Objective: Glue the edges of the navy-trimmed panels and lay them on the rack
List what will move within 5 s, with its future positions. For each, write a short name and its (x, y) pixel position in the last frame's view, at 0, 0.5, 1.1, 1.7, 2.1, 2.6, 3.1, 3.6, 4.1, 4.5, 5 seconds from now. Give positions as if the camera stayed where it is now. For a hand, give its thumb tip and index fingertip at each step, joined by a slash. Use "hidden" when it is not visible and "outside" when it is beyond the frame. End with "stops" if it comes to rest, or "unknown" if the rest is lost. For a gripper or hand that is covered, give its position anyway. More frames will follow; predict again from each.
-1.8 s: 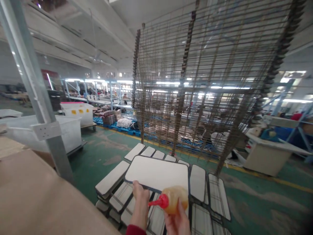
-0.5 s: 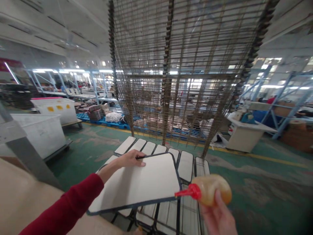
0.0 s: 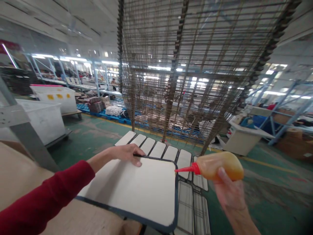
glue squeeze bottle with red nozzle: (217, 167) (216, 170) (216, 175) (216, 178) (213, 178) (215, 180) (219, 186) (216, 186) (211, 182) (206, 181) (199, 181)
white panel with navy trim: (133, 187) (131, 188) (128, 186) (125, 185) (123, 183) (123, 181) (124, 186) (127, 188) (129, 190) stops
left hand: (142, 168)/(145, 166) (140, 167)/(146, 165) (137, 166)/(142, 166) (134, 164)/(141, 164) (132, 164)/(139, 164) (130, 163)/(136, 162) (132, 164)/(137, 165) (133, 165)/(139, 164) (133, 168)/(138, 170) (131, 169)/(136, 170) (129, 168)/(134, 170)
right hand: (219, 166)/(223, 160) (218, 170)/(222, 160) (217, 177)/(222, 163) (216, 182)/(219, 162) (214, 181)/(216, 163) (215, 182)/(221, 169) (215, 185)/(224, 181) (211, 186)/(230, 179) (207, 180)/(223, 176) (202, 181)/(218, 177) (194, 181)/(208, 175)

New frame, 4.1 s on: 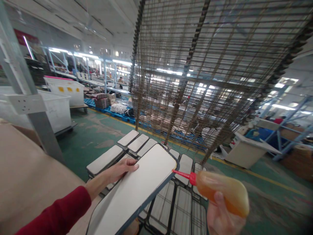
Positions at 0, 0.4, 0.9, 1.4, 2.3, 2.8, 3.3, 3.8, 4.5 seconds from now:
glue squeeze bottle with red nozzle: (220, 191) (213, 189) (206, 188) (203, 189) (199, 192) (198, 195) (198, 198) (193, 204) (202, 179)
white panel with navy trim: (134, 188) (133, 189) (133, 189) (135, 190) (135, 191) (136, 189) (139, 184) (138, 180) (133, 184)
left hand: (140, 167)/(144, 169) (138, 168)/(142, 170) (137, 167)/(140, 169) (140, 165)/(140, 169) (141, 161)/(139, 166) (142, 159)/(141, 163) (142, 157)/(142, 161) (143, 154)/(139, 159) (141, 152)/(139, 156)
right hand: (216, 188)/(232, 186) (210, 189)/(226, 186) (201, 187)/(215, 183) (200, 189)/(214, 182) (196, 191)/(206, 184) (194, 195)/(203, 188) (191, 199)/(200, 193) (188, 206)/(198, 194) (198, 176)/(210, 171)

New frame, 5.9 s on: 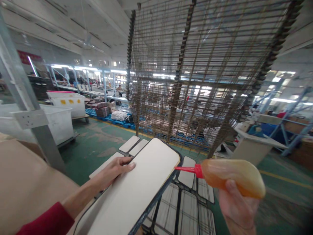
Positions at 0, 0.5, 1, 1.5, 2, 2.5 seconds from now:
glue squeeze bottle with red nozzle: (230, 176) (215, 188) (208, 195) (202, 201) (193, 212) (196, 168)
white panel with navy trim: (133, 189) (137, 194) (139, 189) (141, 182) (141, 174) hidden
left hand: (136, 167)/(141, 165) (142, 165)/(143, 166) (142, 161)/(142, 163) (143, 156)/(141, 159) (142, 151)/(138, 154) unknown
right hand: (226, 178)/(237, 169) (211, 189)/(225, 180) unknown

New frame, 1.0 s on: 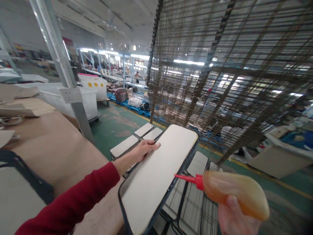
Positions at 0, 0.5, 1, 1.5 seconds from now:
glue squeeze bottle with red nozzle: (233, 193) (223, 196) (208, 203) (217, 164)
white panel with navy trim: (158, 170) (160, 164) (159, 157) hidden
left hand: (163, 146)/(161, 148) (163, 142)/(160, 144) (162, 137)/(157, 139) unknown

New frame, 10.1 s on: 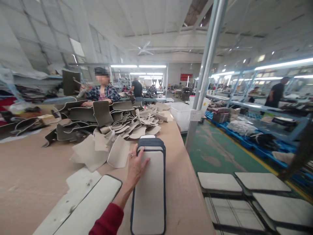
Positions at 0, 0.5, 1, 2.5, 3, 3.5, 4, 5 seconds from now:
white panel with navy trim: (149, 189) (148, 195) (184, 227) hidden hidden hidden outside outside
left hand: (146, 158)/(143, 149) (142, 161)/(139, 154) (192, 198)/(194, 197) unknown

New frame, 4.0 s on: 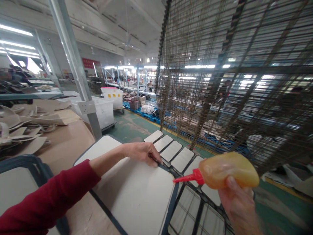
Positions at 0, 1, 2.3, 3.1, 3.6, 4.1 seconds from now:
glue squeeze bottle with red nozzle: (225, 172) (218, 177) (218, 188) (222, 194) (219, 186) (208, 174)
white panel with navy trim: (129, 186) (122, 193) (122, 191) (120, 183) (125, 191) (126, 193)
left hand: (159, 172)/(164, 172) (154, 167)/(155, 170) (148, 163)/(151, 164) (143, 154)/(145, 156) (142, 153)/(143, 153) (141, 155)/(137, 158)
right hand: (226, 174)/(230, 163) (218, 178)/(225, 165) (218, 190)/(220, 168) (210, 193)/(216, 191) (214, 183)/(224, 181) (204, 173)/(217, 167)

